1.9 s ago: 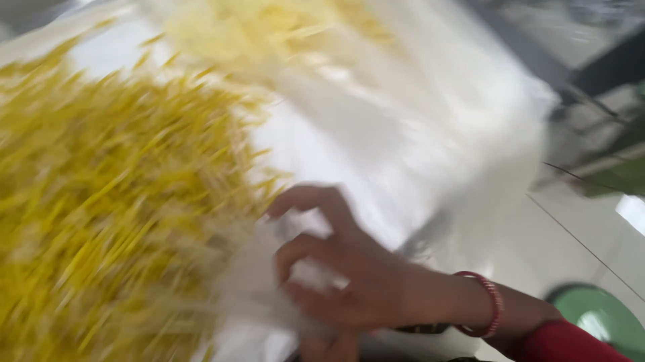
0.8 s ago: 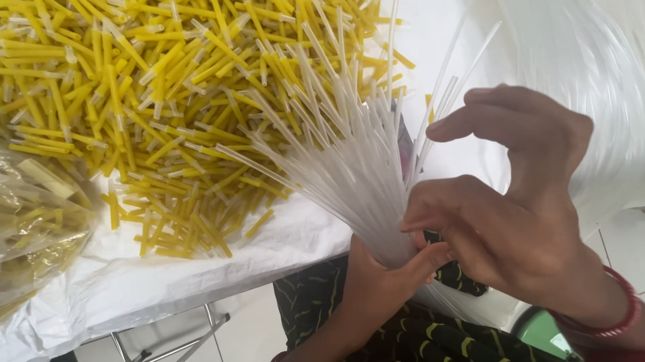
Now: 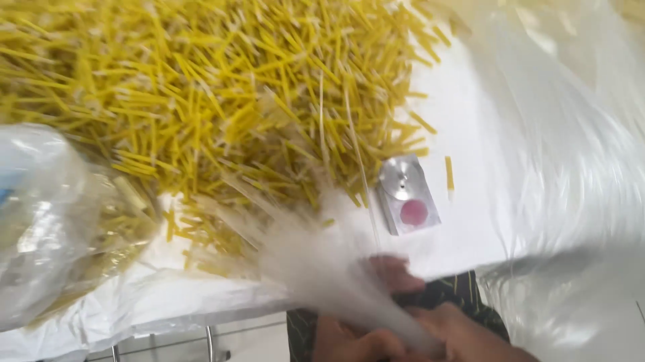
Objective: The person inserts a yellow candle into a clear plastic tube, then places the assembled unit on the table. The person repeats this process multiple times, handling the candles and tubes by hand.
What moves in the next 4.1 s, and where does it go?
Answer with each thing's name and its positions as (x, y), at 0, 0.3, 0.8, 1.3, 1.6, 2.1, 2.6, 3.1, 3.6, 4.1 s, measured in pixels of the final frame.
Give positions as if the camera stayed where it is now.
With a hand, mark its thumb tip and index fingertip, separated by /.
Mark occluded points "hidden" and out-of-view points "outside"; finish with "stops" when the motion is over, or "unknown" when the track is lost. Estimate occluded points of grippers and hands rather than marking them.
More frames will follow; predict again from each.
bundle of clear plastic tubes: (338, 287) (329, 269) (350, 289) (348, 278) (347, 267) (342, 271) (364, 292) (383, 298) (311, 284) (337, 254)
left hand: (400, 336)/(390, 261) (382, 278)/(382, 284) (400, 282)/(419, 286) (405, 277)/(418, 279) (406, 274)/(417, 280) (410, 279)/(412, 270) (451, 307)/(453, 282) (421, 277)/(420, 283) (343, 303)/(357, 305) (384, 266)/(389, 276)
right hand: (416, 338)/(406, 310) (442, 342)/(406, 291) (352, 276)/(298, 224) (388, 263)/(379, 244) (376, 265)/(359, 205) (373, 280)/(362, 237) outside/(207, 322) (367, 324)/(336, 304) (383, 356)/(373, 278) (415, 350)/(402, 304)

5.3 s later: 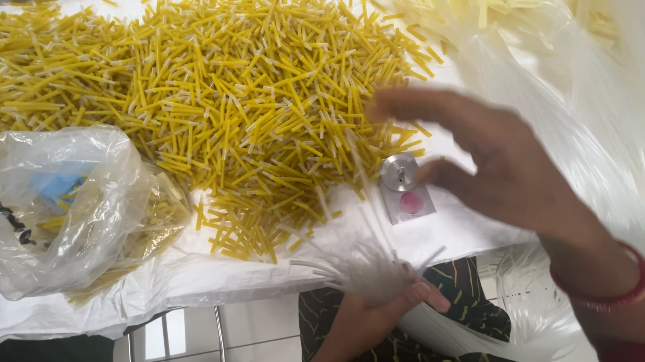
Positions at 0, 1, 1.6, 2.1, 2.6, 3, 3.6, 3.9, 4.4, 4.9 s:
bundle of clear plastic tubes: (378, 277) (375, 285) (390, 290) (379, 305) (383, 314) (387, 321) (415, 338) (375, 295) (360, 313) (360, 301)
left hand: (421, 284)/(424, 295) (423, 290)/(418, 292) (440, 303)/(429, 292) (433, 319)/(424, 309) (434, 340)/(427, 332) (425, 335)/(426, 324) (432, 308)/(432, 281) (427, 304)/(427, 303) (434, 320)/(433, 322) (417, 300)/(413, 305)
right hand: (396, 188)/(374, 129) (380, 217)/(358, 153) (391, 223)/(363, 195) (420, 200)/(442, 190) (417, 281)/(396, 260) (407, 295)/(393, 284) outside/(332, 281) (425, 295)/(386, 253) (389, 321)/(334, 241) (403, 269)/(368, 243)

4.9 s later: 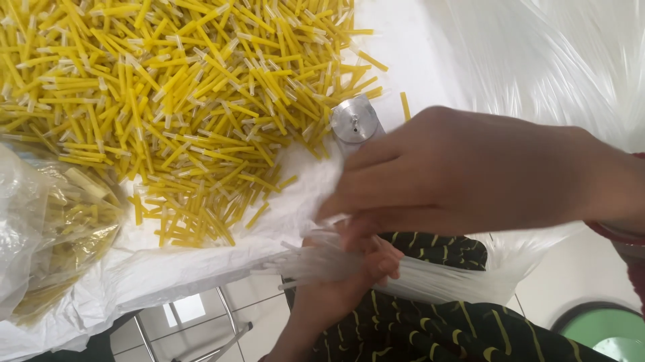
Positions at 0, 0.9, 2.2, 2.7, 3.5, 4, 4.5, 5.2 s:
bundle of clear plastic tubes: (333, 265) (372, 272) (411, 218) (429, 212) (478, 179) (490, 236) (424, 251) (404, 217)
yellow candle with clear tip: hidden hidden hidden (285, 205) (288, 205) (360, 229) (363, 232) (368, 235)
left hand: (393, 258)/(390, 261) (399, 258)/(397, 234) (365, 238)/(361, 231) (352, 241)/(351, 237) (276, 224)/(284, 207) (358, 234)/(353, 219) (358, 244)/(355, 231) (356, 241)/(356, 229)
right hand: (361, 242)/(315, 215) outside/(279, 292) (396, 253)/(393, 252) (402, 250)/(395, 239) (431, 209)/(434, 197) (429, 243)/(424, 228) (428, 267)/(417, 227) (387, 245)/(380, 230)

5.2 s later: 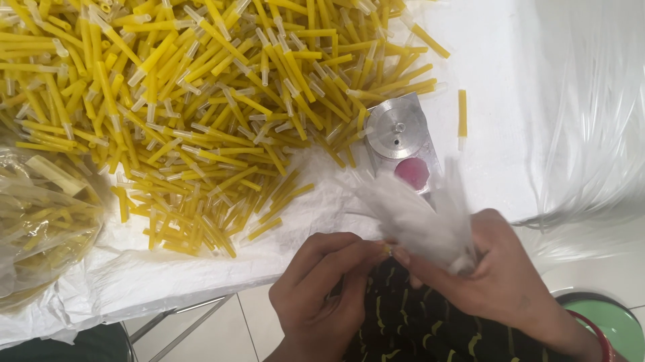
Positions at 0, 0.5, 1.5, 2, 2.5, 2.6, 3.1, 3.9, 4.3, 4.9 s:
bundle of clear plastic tubes: (433, 229) (449, 237) (417, 294) (441, 267) (456, 256) (448, 259) (591, 200) (541, 204) (537, 204) (509, 189)
yellow candle with clear tip: hidden hidden hidden hidden hidden hidden hidden hidden (367, 217) (379, 223)
left hand: (369, 253)/(372, 244) (380, 267)/(381, 242) (349, 288)/(348, 271) (375, 281)/(379, 266) (369, 343)/(400, 305) (379, 339)/(410, 299) (322, 86)/(317, 43) (366, 210)/(360, 203) (346, 231)/(347, 214) (362, 243)/(370, 214)
right hand: (407, 262)/(401, 240) (404, 265)/(402, 266) (427, 307)/(394, 271) (422, 293)/(416, 276) (449, 309)/(425, 299) (429, 312)/(411, 303) (484, 230)/(474, 214) (463, 219)/(466, 209) (460, 214)/(469, 201) (453, 200)/(460, 179)

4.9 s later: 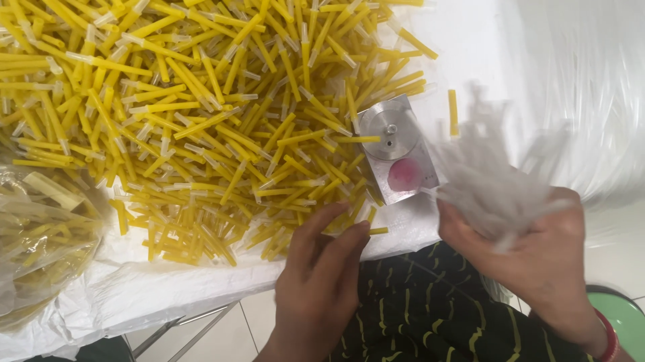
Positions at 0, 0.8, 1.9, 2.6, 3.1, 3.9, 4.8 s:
bundle of clear plastic tubes: (499, 196) (458, 258) (451, 230) (413, 306) (510, 198) (483, 246) (467, 232)
yellow candle with clear tip: (371, 232) (387, 244) (389, 257) hidden hidden hidden hidden
yellow candle with clear tip: hidden (364, 216) (364, 216) (364, 216) (372, 212) (395, 243) (397, 254)
left hand: (355, 252)/(362, 223) (381, 254)/(377, 241) (381, 265)/(386, 247) (369, 310)/(378, 290) (368, 227)/(358, 221) (388, 250)/(383, 238) (378, 260)/(384, 244)
right hand: (444, 208)/(450, 187) (425, 282)/(417, 244) (412, 264)/(409, 258) (450, 306)/(416, 270) (449, 208)/(447, 189) (427, 269)/(428, 225) (415, 258)/(412, 253)

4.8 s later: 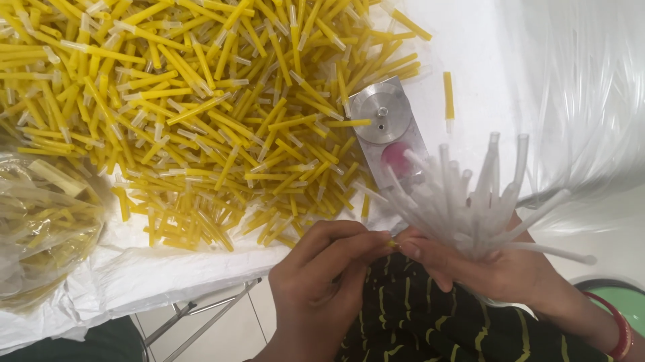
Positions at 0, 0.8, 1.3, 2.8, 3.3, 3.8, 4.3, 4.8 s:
bundle of clear plastic tubes: (466, 221) (416, 256) (469, 211) (500, 223) (478, 244) (455, 204) (456, 219) (461, 219)
yellow candle with clear tip: hidden hidden hidden (378, 212) (382, 217) (382, 225) (384, 233) (385, 240)
left hand: (374, 250)/(379, 234) (352, 290)/(357, 259) (388, 257)/(387, 241) (375, 217)/(376, 203) (379, 224)/(377, 213) (366, 233)/(370, 221) (372, 241)/(379, 229) (371, 249)/(379, 228)
right hand: (413, 249)/(410, 244) (436, 259)/(414, 243) (424, 252)/(418, 240) (438, 234)/(436, 212) (419, 222)/(417, 204) (399, 230)/(397, 219) (408, 228)/(399, 226) (408, 243)/(404, 241)

